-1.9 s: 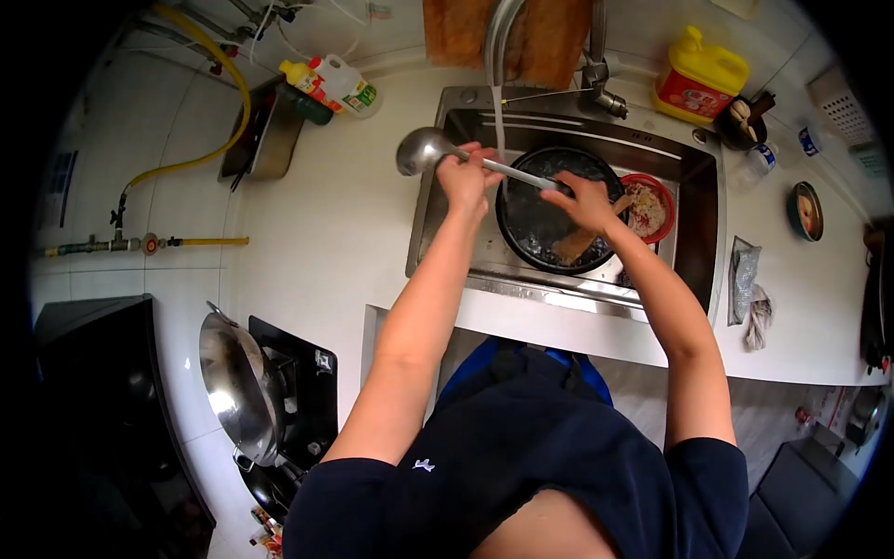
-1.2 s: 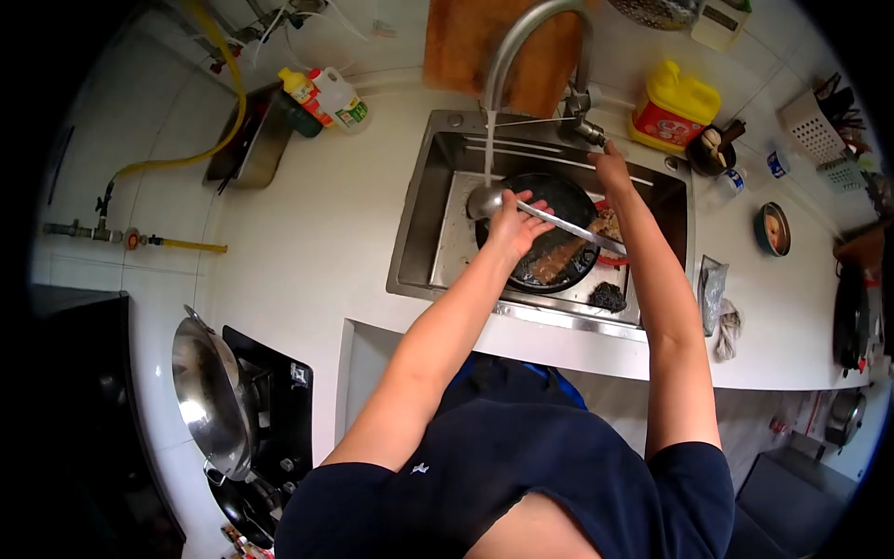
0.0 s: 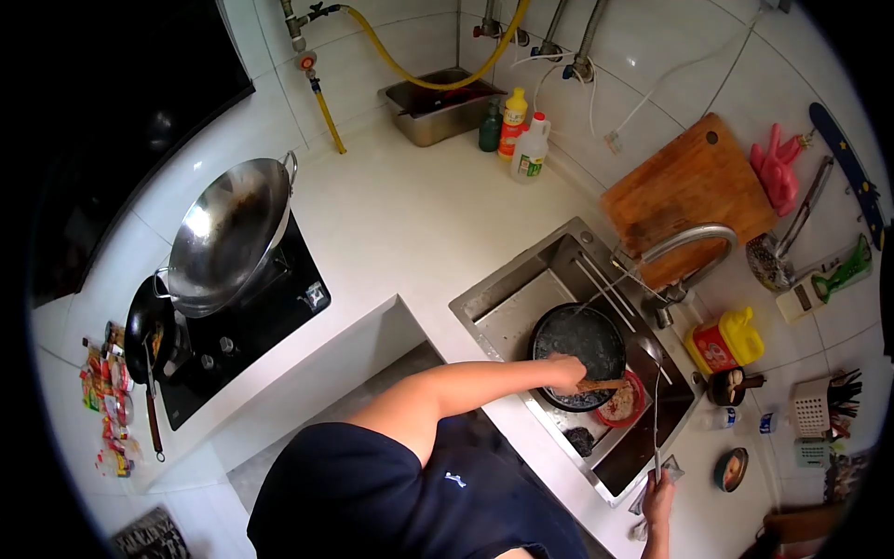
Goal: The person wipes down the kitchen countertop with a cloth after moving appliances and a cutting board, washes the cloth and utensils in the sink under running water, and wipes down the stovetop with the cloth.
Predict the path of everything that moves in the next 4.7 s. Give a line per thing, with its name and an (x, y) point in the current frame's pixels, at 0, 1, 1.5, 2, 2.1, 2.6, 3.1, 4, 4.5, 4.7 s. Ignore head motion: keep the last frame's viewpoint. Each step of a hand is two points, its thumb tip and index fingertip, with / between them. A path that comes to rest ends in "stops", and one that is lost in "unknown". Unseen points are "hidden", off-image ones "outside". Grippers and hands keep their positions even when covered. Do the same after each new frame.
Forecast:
steel ladle: (657, 412) (431, 106) (420, 104) stops
wooden spatula: (595, 386) (595, 386) (595, 386) (595, 386) (595, 386) (595, 386) (608, 361) (610, 357) hidden hidden
left hand: (572, 392)/(571, 381) (512, 346)/(517, 345) (532, 355)/(548, 346) (518, 351)/(533, 345) (515, 348)/(529, 343) (527, 363)/(532, 352) (584, 368)/(576, 367) (606, 340)/(607, 331) (585, 342)/(578, 320) (590, 306)/(580, 308)
right hand: (653, 479)/(658, 476) (458, 122)/(468, 121) (425, 114)/(432, 115) (447, 140)/(451, 124) (464, 190)/(468, 169) (612, 405)/(613, 393) (608, 383)/(615, 379) (604, 381)/(585, 374) (591, 370)/(602, 371) (653, 321)/(670, 328)

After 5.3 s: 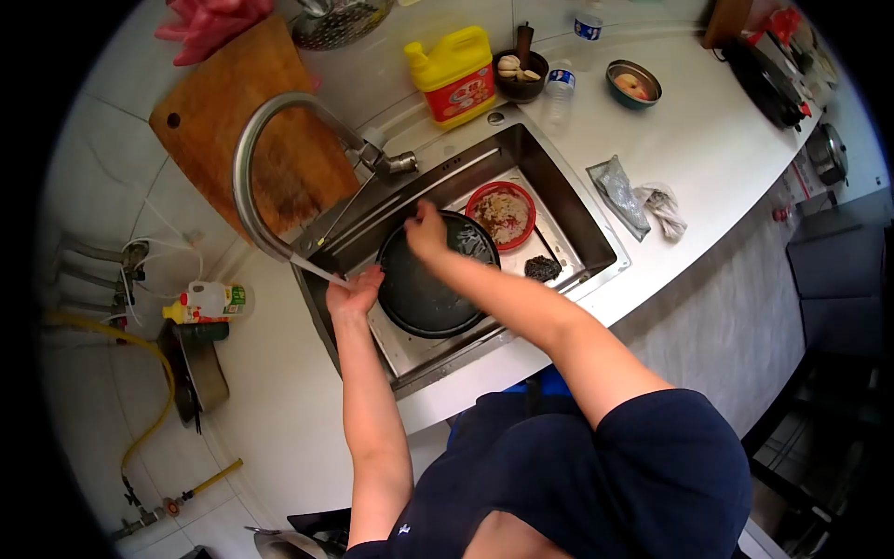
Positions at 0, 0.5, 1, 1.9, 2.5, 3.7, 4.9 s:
white cloth: (662, 210) (662, 210) (662, 210) (662, 210) (662, 210) (656, 201) (315, 383)
left hand: (335, 273)/(363, 269) (322, 264)/(342, 245) (355, 275)/(353, 266) (341, 270)/(353, 263) (363, 284)/(362, 279) (443, 322)/(426, 302) (237, 409)/(250, 395)
right hand: (406, 219)/(420, 202) (339, 266)/(329, 265) (344, 269)/(340, 272) (350, 273)/(348, 266) (393, 191)/(399, 168) (667, 212)/(673, 191) (418, 374)/(401, 340)

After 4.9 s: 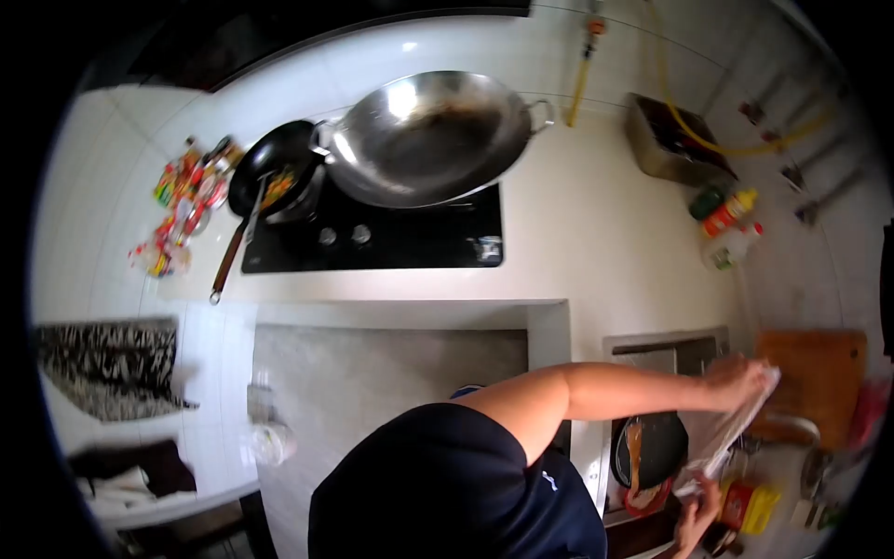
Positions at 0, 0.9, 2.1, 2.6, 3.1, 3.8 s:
white cloth: (731, 430) (702, 364) (642, 381) (306, 352) (319, 292) (455, 270)
left hand: (769, 382)/(759, 383) (719, 384)/(729, 384) (611, 409)/(608, 402) (290, 340)/(294, 336) (323, 296)/(322, 278) (474, 298)/(481, 275)
right hand: (693, 495)/(700, 478) (730, 381)/(728, 358) (681, 382)/(672, 379) (558, 411)/(550, 409) (515, 412)/(510, 414) (492, 384)/(490, 386)

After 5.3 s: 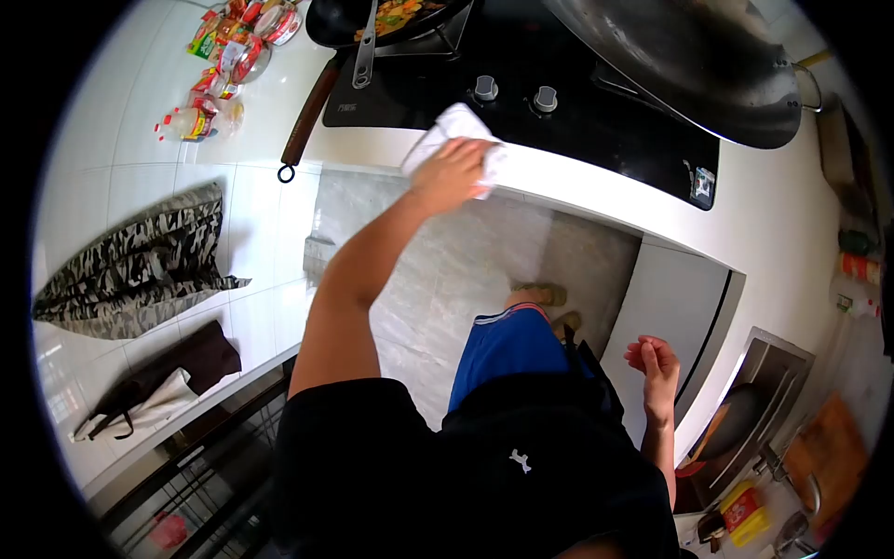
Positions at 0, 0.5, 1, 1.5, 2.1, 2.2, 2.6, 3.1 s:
white cloth: (454, 147) (388, 154) (716, 284) (706, 469) outside outside hidden hidden
left hand: (483, 190)/(484, 156) (420, 167)/(418, 138) (687, 277)/(719, 239) (719, 446)/(738, 442) (603, 526)/(629, 512) (584, 481)/(608, 466) (414, 372)/(413, 361) (359, 407)/(362, 405)
right hand: (649, 343)/(641, 339) (659, 370)/(651, 363) (707, 377)/(715, 359) (704, 509)/(718, 467) outside outside (590, 403)/(565, 372) (533, 167)/(521, 152)

